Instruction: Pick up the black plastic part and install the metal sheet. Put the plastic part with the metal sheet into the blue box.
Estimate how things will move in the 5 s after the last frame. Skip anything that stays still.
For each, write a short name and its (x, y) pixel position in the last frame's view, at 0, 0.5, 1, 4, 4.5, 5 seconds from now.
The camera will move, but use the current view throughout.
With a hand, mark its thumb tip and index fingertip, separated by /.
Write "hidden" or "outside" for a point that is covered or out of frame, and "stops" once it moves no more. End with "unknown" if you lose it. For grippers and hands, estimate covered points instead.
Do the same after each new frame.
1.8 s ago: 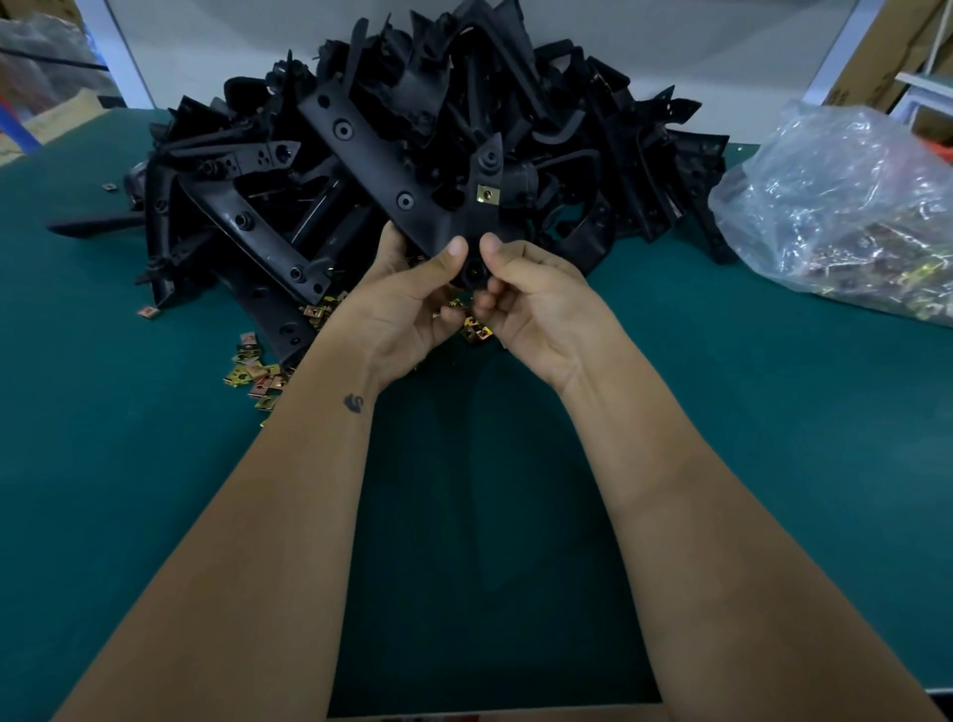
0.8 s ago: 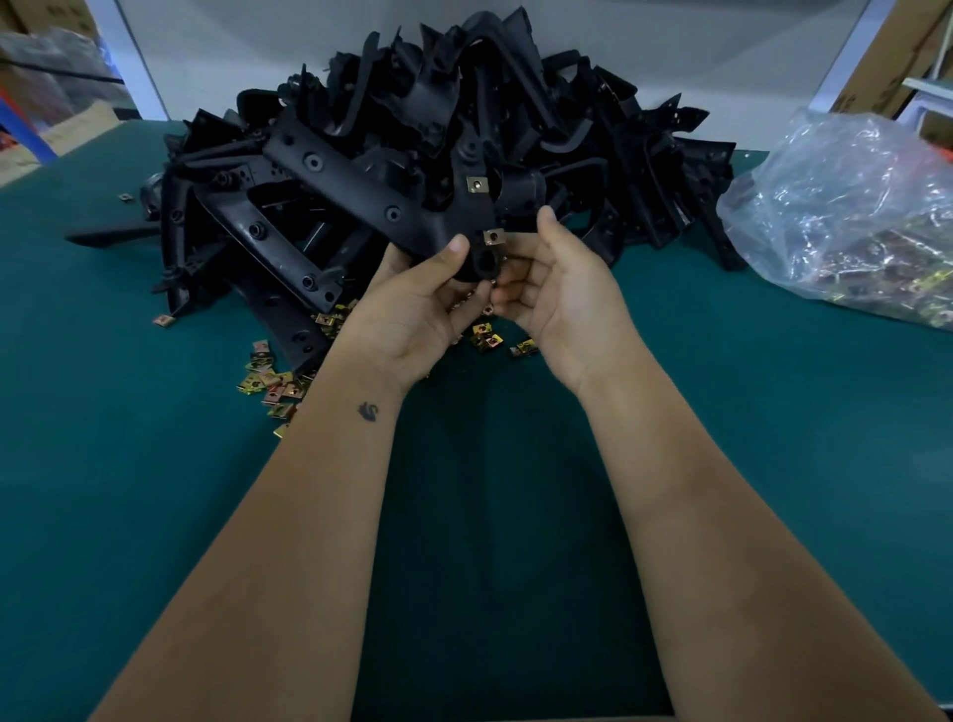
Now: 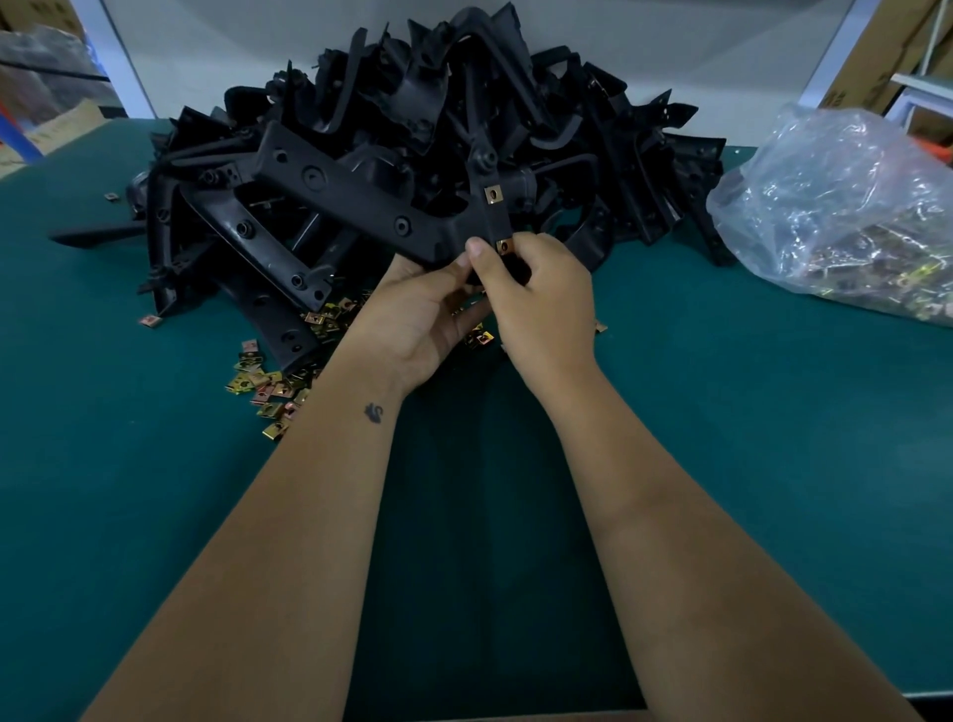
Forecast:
black angled plastic part: hidden hidden hidden hidden (590, 233) (619, 193)
left hand: (474, 259)/(482, 227) (470, 262)/(478, 233) (462, 262)/(481, 244) (491, 288)/(514, 285) (480, 271)/(501, 263) (484, 262)/(502, 250)
right hand: (476, 241)/(488, 278) (471, 240)/(486, 246) (470, 238)/(511, 187) unknown

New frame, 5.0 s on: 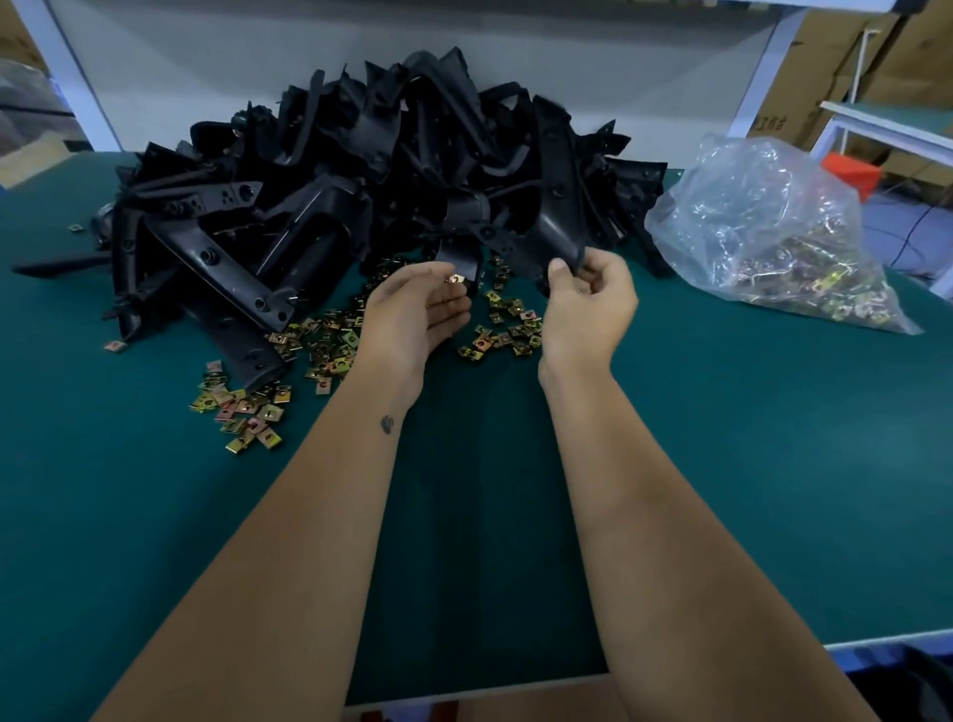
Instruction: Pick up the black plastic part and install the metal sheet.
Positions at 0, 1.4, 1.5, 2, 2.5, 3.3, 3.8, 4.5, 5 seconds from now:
black angled plastic part: (557, 216) (358, 242) (361, 247) (385, 260) (391, 259) (393, 261) (399, 262) (394, 263) (338, 255)
small brass metal clip: hidden hidden hidden (480, 262) (478, 243) (462, 248) (466, 246) (433, 243) (409, 240)
left hand: (439, 281)/(454, 270) (387, 260)/(388, 255) (393, 265)/(397, 244) (418, 266)/(418, 258) (430, 254)/(429, 259) (420, 253)/(414, 278) (426, 251)/(418, 273) (422, 253)/(413, 278) (387, 245)/(382, 263)
right hand: (559, 267)/(569, 254) (442, 328)/(451, 321) (454, 329)/(448, 317) (487, 269)/(485, 256) (476, 258)/(469, 250) (459, 255)/(450, 249) (461, 248)/(452, 254) (459, 248)/(446, 262) (381, 237)/(392, 259)

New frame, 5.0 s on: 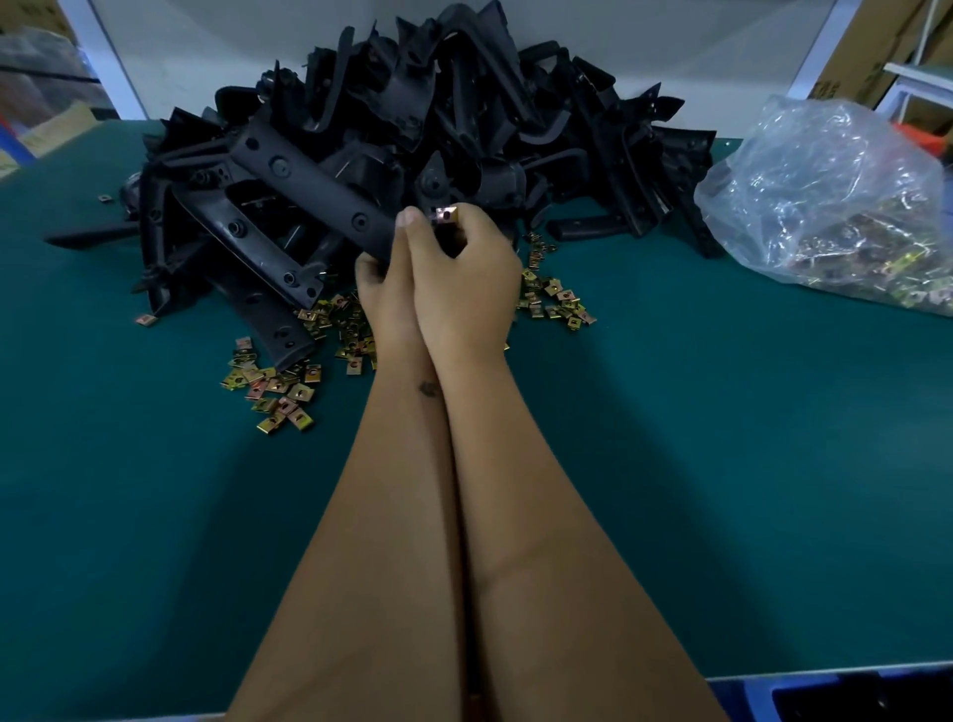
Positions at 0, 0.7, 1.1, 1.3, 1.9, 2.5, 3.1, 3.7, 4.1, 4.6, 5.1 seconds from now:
black angled plastic part: (369, 228) (349, 216) (353, 219) (366, 223) (390, 222) (391, 218) (401, 211) (408, 214) stops
small brass metal clip: (445, 213) (409, 204) (412, 205) (424, 209) (445, 189) (439, 177) (454, 178) (461, 186) (470, 184) (466, 178) (468, 170)
small brass metal clip: hidden hidden hidden hidden (497, 224) (501, 211) (475, 235) (477, 237) (482, 234) (490, 226) (497, 219)
left hand: (421, 219)/(415, 237) (384, 216)/(395, 224) (386, 223)/(393, 228) (397, 226)/(404, 227) (438, 249)/(426, 217) (445, 240)/(437, 214) (449, 245)/(445, 208) (462, 252)/(447, 214) (472, 248)/(462, 208) (473, 244)/(448, 205) (458, 239)/(442, 202)
right hand: (416, 209)/(427, 233) (514, 258)/(504, 229) (458, 301)/(449, 285) (461, 284)/(451, 275) (493, 241)/(488, 230) (503, 216)/(496, 223) (475, 226)/(474, 239) (484, 221)/(468, 246) (492, 218)/(475, 240) (472, 216)/(465, 238) (461, 223)/(477, 232)

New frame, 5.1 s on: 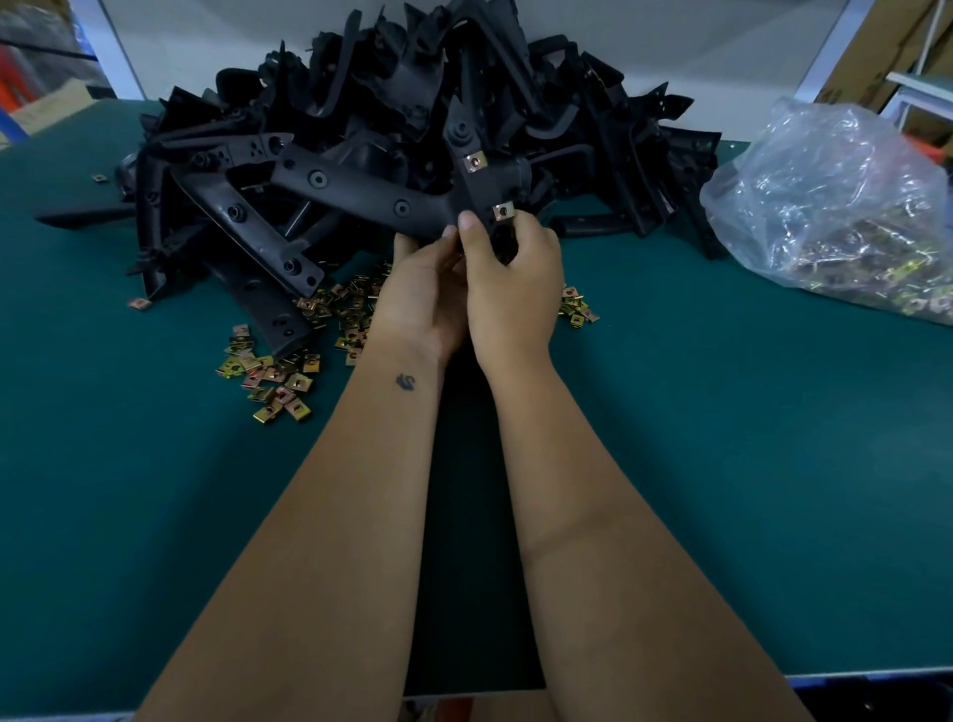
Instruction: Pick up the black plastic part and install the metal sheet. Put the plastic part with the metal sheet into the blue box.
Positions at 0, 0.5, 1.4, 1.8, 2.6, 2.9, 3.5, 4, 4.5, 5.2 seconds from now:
black angled plastic part: (415, 210) (425, 213) (428, 226) (425, 216) (731, 250) outside outside hidden hidden hidden
small brass metal clip: (475, 161) (490, 179) (482, 177) (485, 168) (850, 220) outside outside hidden hidden hidden
small brass metal clip: (503, 211) (503, 232) (501, 226) (503, 218) (837, 283) outside outside hidden hidden hidden
left hand: (463, 231)/(447, 193) (473, 240)/(455, 197) (476, 249)/(454, 216) (458, 230)/(456, 212) (743, 271)/(748, 271) outside outside outside (795, 314)/(814, 327) (477, 258)/(469, 246)
right hand: (467, 214)/(482, 225) (467, 216)/(478, 231) (474, 222)/(502, 233) (475, 214)/(505, 218) (774, 293)/(791, 293) outside outside outside (788, 330)/(790, 298) (496, 256)/(499, 214)

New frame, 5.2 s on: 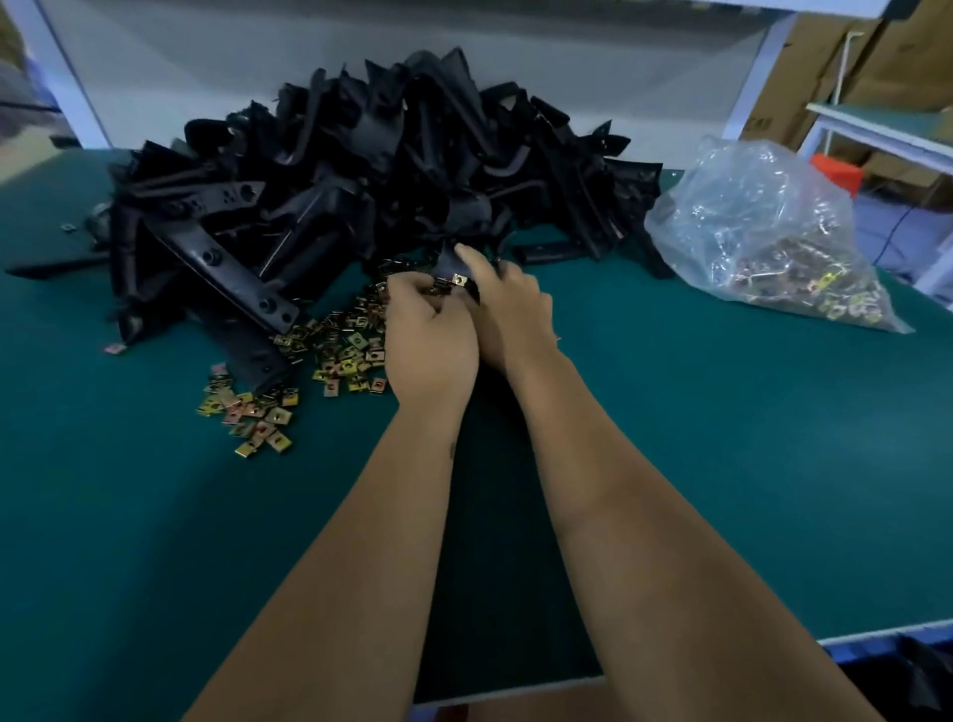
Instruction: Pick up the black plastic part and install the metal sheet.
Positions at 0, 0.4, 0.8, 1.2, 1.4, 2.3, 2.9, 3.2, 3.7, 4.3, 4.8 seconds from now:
black angled plastic part: (451, 265) (470, 258) (533, 240) (470, 208) (480, 203) (315, 253) (326, 247) (346, 242) (375, 243) (410, 247) (419, 249)
small brass metal clip: hidden hidden hidden hidden hidden hidden hidden hidden (477, 271) (492, 260) (497, 257)
left hand: (443, 289)/(435, 278) (440, 299)/(446, 287) (447, 301)/(467, 291) (432, 260)/(460, 265) (446, 266)/(458, 266) (367, 278)/(374, 273) (405, 259)/(387, 269) (419, 268)/(407, 266) (444, 273)/(431, 270) (471, 288)/(458, 267) (469, 292)/(462, 277)
right hand: (461, 285)/(462, 247) (493, 267)/(481, 253) (559, 263)/(547, 240) (461, 274)/(448, 282) (467, 301)/(456, 279) (484, 295)/(471, 276) (449, 331)/(452, 323) (469, 299)/(462, 275) (484, 277)/(476, 268) (492, 266)/(501, 261) (495, 264)/(504, 254)

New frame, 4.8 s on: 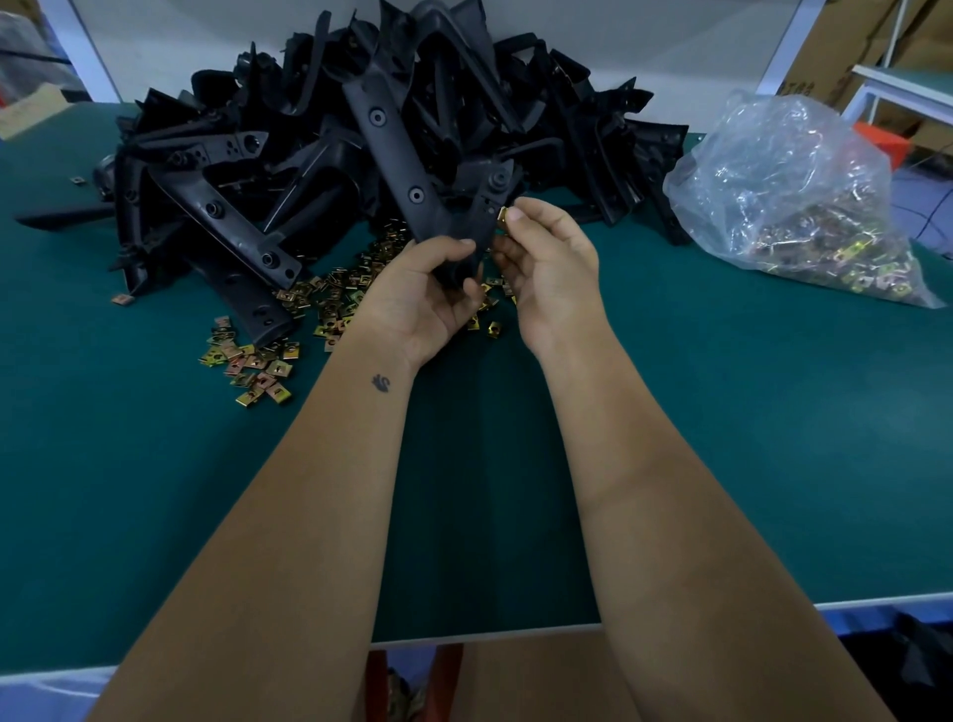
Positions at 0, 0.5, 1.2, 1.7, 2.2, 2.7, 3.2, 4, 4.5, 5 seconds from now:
black angled plastic part: (423, 204) (420, 204) (425, 205) (418, 205) (429, 209) (349, 203) (338, 207) (336, 208) (381, 190) (387, 194)
small brass metal clip: (503, 214) hidden hidden (502, 211) (506, 218) (422, 183) (406, 182) (403, 179) (451, 175) (456, 173)
small brass metal clip: hidden hidden hidden hidden hidden hidden hidden (477, 242) (481, 218) (479, 214)
left hand: (474, 250)/(467, 235) (477, 223)/(474, 223) (480, 229)/(471, 227) (467, 239)/(471, 225) (477, 245)/(483, 220) (413, 218)/(419, 222) (405, 217)/(411, 221) (402, 213)/(408, 215) (443, 235)/(440, 218) (447, 232)/(449, 212)
right hand: (502, 222)/(511, 211) (497, 221)/(499, 209) (491, 222)/(496, 212) (479, 209)/(477, 235) (477, 207)/(481, 249) (508, 249)/(485, 237) (446, 292)/(442, 286) (477, 250)/(472, 230) (490, 223)/(488, 208) (490, 226)/(485, 210)

